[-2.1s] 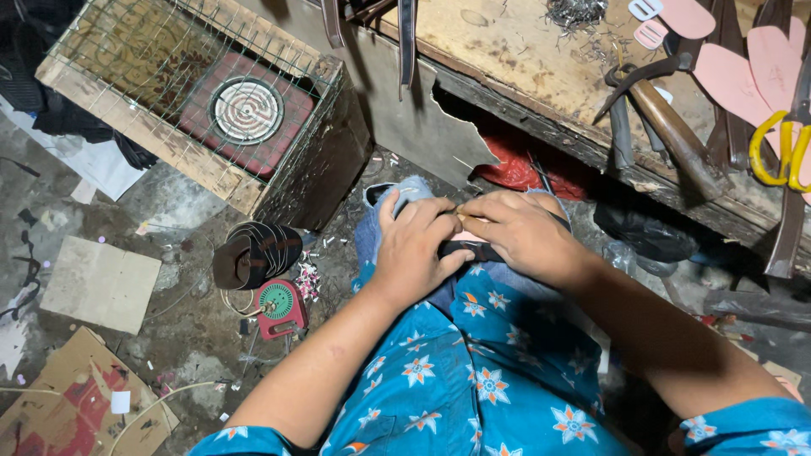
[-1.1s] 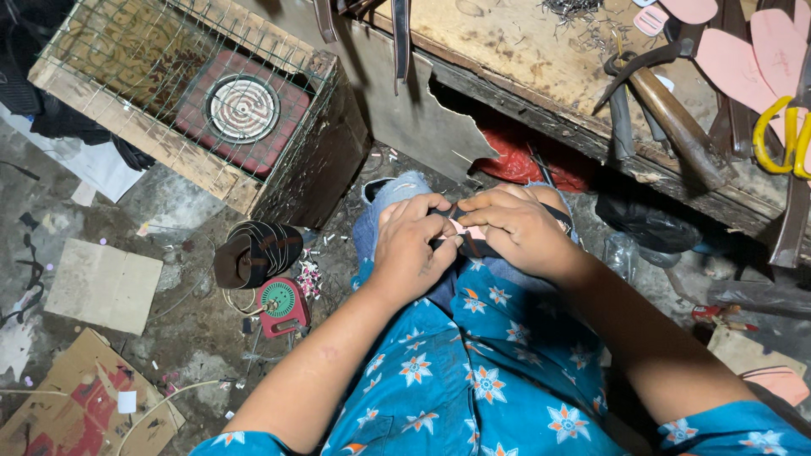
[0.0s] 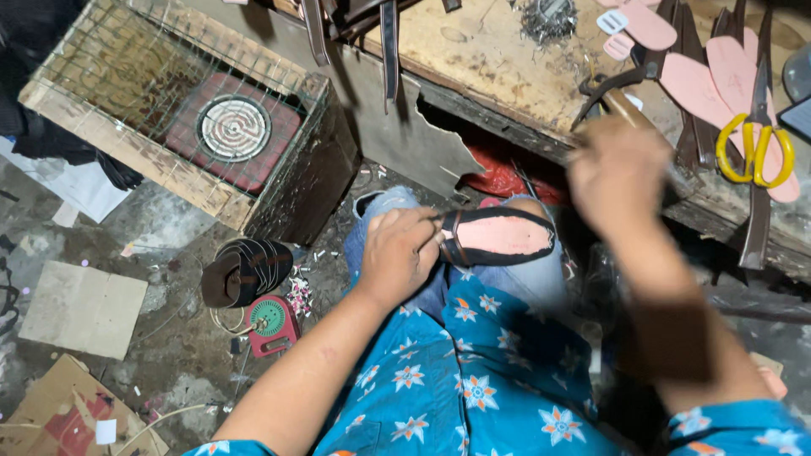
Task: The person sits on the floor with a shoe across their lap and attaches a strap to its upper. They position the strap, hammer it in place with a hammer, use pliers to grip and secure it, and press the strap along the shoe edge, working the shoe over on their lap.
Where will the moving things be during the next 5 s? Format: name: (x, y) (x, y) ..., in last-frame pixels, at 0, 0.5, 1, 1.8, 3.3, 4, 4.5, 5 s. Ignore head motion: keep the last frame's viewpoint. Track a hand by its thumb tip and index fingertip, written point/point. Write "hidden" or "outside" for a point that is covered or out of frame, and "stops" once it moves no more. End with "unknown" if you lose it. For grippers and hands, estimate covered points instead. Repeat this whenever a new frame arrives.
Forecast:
black shoe with pink sole and brown strap: (471, 237) (468, 230) (462, 232) (474, 238) (403, 263) (337, 231) (337, 228) (370, 213)
wooden-handled cobbler's hammer: (630, 117) (595, 184) (550, 257) (600, 150) (632, 137) stops
gray-handled pincer pliers: (596, 94) (596, 94) (596, 94) (596, 94) (596, 94) (615, 96) (591, 107) (497, 232)
left hand: (440, 238)/(436, 234) (457, 259)/(438, 207) (458, 260)/(438, 209) (458, 276)/(450, 210) (313, 203)/(375, 169) (316, 222)/(315, 182) (319, 218)/(308, 167) (357, 187)/(358, 138)
right hand: (577, 153)/(587, 134) (593, 220)/(599, 190) (525, 271)/(521, 245) (596, 193)/(618, 154) (456, 262)/(422, 271) (640, 94)/(630, 104) (621, 101)/(615, 117) (494, 246)/(479, 220)

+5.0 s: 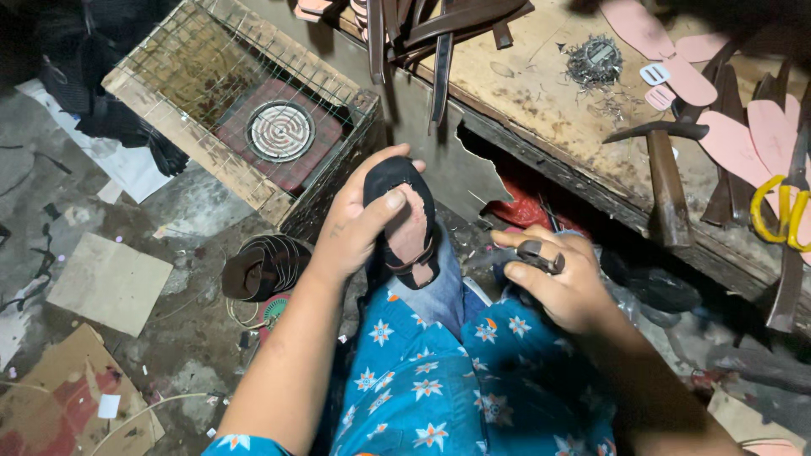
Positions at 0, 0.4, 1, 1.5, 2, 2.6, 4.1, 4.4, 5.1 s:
black shoe with pink sole and brown strap: (405, 224) (387, 215) (411, 221) (407, 225) (415, 226) (419, 228) (418, 231) (434, 240) (421, 240)
gray-handled pincer pliers: (532, 256) (587, 290) (498, 262) (451, 247) (458, 237) (470, 230) (524, 279) (468, 294) (509, 317)
left hand: (398, 199)/(403, 153) (363, 167)/(381, 139) (403, 165)/(416, 155) (369, 155)/(410, 158) (387, 161)/(421, 160) (406, 178)/(430, 174) (415, 178)/(435, 176) (444, 205)/(462, 202) (418, 197)/(436, 195)
right hand: (517, 273)/(505, 246) (604, 308)/(601, 290) (499, 290)/(497, 269) (475, 268)/(449, 272) (458, 262)/(448, 250) (467, 265)/(476, 277) (516, 279)/(503, 287) (487, 317)/(453, 300) (512, 357)/(524, 365)

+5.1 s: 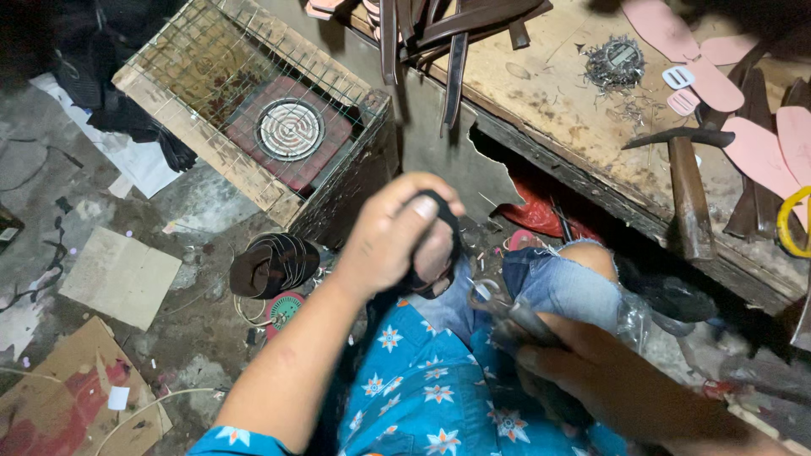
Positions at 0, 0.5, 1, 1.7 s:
black shoe with pink sole and brown strap: (432, 247) (393, 242) (394, 245) (446, 271)
gray-handled pincer pliers: (522, 329) (569, 216) (571, 111) (589, 121)
left hand: (430, 203)/(448, 200) (379, 213)/(381, 187) (371, 207)/(377, 188) (367, 211)/(400, 189)
right hand: (522, 366)/(534, 375) (561, 221)/(555, 225) (549, 129)/(586, 86) (532, 273)/(471, 278)

